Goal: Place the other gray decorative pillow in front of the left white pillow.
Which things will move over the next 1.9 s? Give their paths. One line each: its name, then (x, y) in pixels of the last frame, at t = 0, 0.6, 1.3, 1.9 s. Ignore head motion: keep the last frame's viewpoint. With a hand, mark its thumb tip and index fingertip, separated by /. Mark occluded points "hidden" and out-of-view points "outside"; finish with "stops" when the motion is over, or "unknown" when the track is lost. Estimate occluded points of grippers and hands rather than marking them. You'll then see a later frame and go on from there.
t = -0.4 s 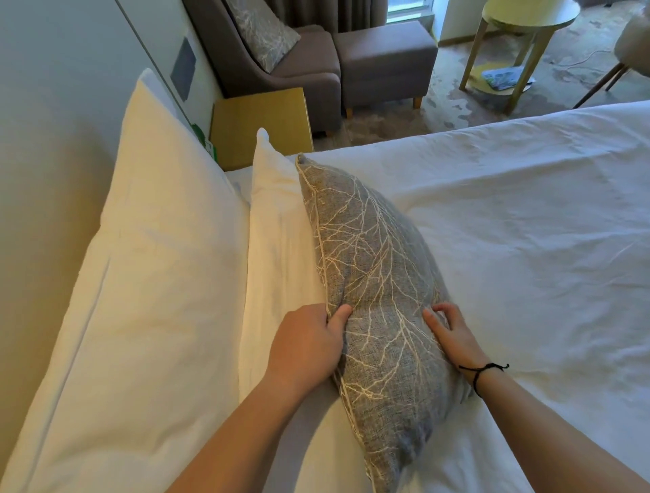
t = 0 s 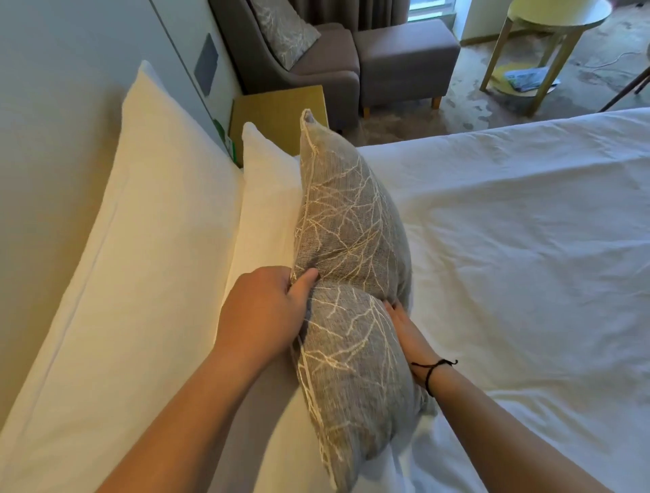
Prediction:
gray decorative pillow with branch pattern: (353, 290) (395, 293) (396, 331) (430, 459)
left hand: (315, 266)/(288, 309) (326, 430)/(267, 386) outside outside
right hand: (381, 297)/(384, 288) (374, 333)/(404, 295) (345, 418)/(378, 331) outside

